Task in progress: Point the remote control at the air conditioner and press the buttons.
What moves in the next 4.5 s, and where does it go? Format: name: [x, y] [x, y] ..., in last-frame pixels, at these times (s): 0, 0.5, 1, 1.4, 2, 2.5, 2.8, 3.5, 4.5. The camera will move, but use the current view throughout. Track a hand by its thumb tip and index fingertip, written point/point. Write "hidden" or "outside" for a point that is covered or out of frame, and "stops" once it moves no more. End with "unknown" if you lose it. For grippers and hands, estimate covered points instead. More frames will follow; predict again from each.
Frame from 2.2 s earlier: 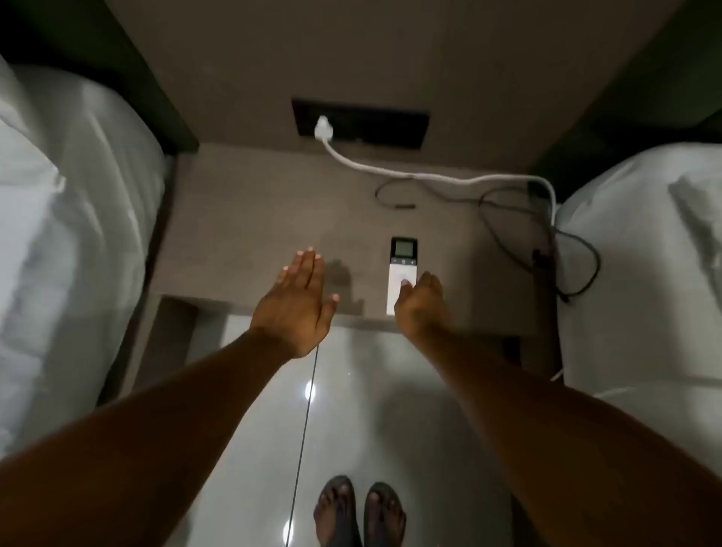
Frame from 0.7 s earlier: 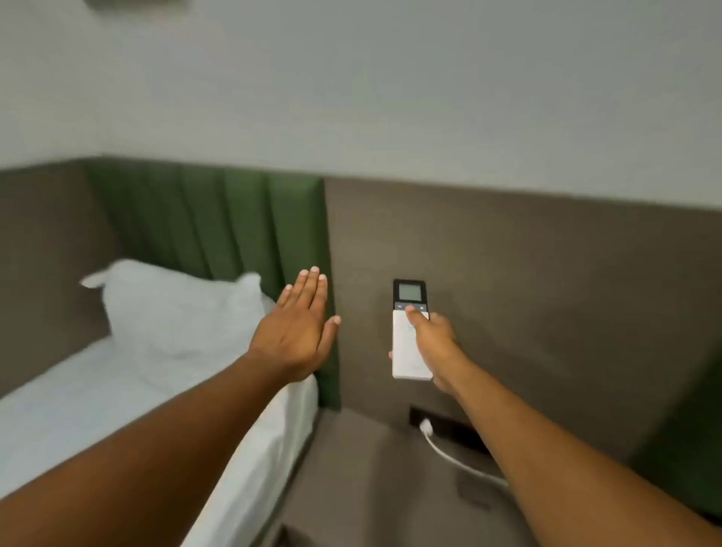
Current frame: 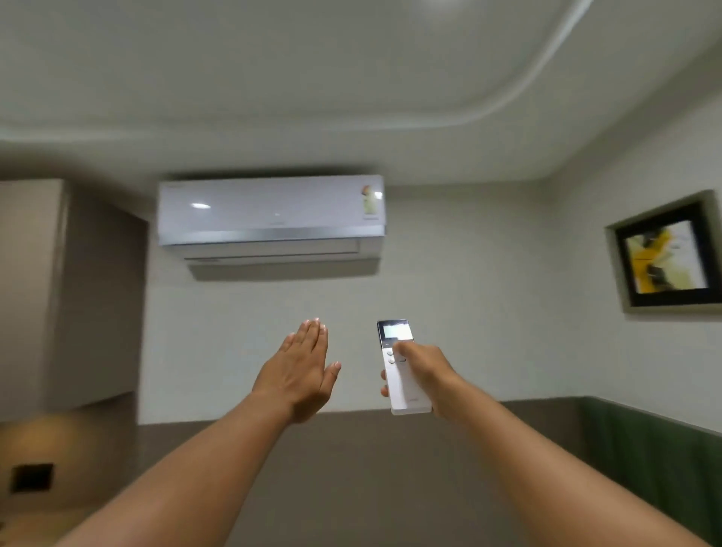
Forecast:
white air conditioner remote with black top: [403, 367] [288, 357] [314, 354] [314, 355] [316, 353] [312, 352] [314, 352] [309, 352] [305, 350]
left hand: [334, 356]/[321, 318] [229, 361]/[220, 323] [266, 361]/[256, 325] [271, 359]/[262, 324] [265, 356]/[255, 321] [259, 353]/[249, 317] [258, 355]/[247, 319] [251, 353]/[241, 316] [253, 349]/[242, 310]
right hand: [400, 359]/[391, 363] [287, 346]/[279, 352] [310, 342]/[305, 350] [311, 348]/[306, 352] [313, 347]/[308, 352] [310, 345]/[304, 349] [312, 346]/[305, 349] [307, 346]/[301, 349] [304, 342]/[297, 347]

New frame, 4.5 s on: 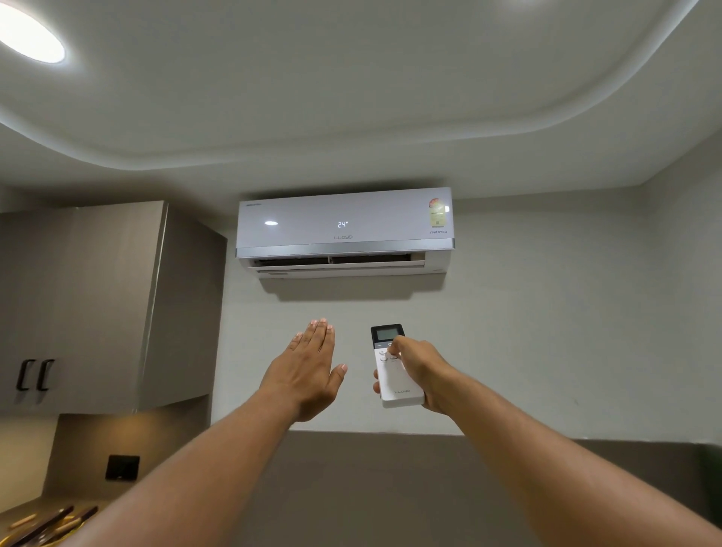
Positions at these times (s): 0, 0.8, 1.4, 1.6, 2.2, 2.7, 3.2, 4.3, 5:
left hand: [343, 361]/[330, 321] [342, 363]/[329, 324] [342, 364]/[329, 325] [344, 360]/[331, 321] [341, 357]/[328, 318] [339, 359]/[326, 319] [338, 357]/[325, 318] [332, 359]/[320, 319] [328, 361]/[316, 320]

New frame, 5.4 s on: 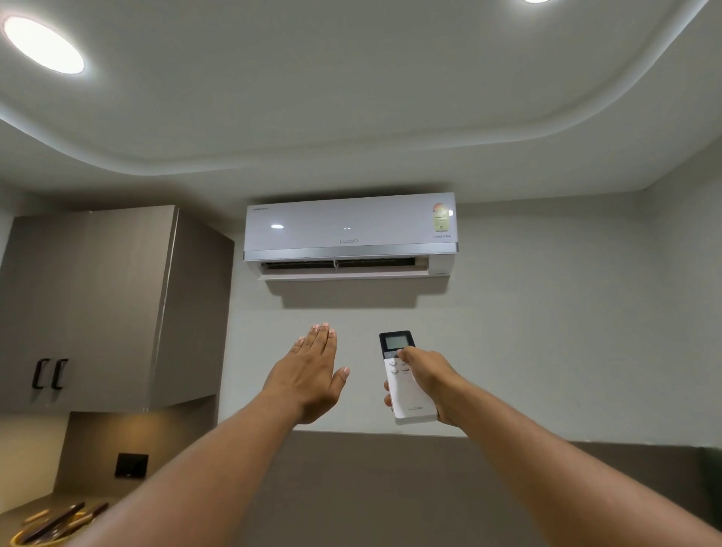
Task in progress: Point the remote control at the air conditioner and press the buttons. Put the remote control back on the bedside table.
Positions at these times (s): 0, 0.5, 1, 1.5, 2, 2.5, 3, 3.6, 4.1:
white air conditioner remote with black top: [406, 376] [407, 379] [410, 379] [428, 380] [554, 398] outside hidden hidden hidden
left hand: [345, 364]/[332, 325] [348, 361]/[334, 321] [343, 360]/[332, 321] [359, 359]/[344, 322] [484, 377]/[460, 341] outside unknown
right hand: [405, 364]/[394, 373] [405, 363]/[398, 371] [408, 364]/[400, 371] [395, 367]/[412, 372] [527, 382]/[545, 386] outside unknown

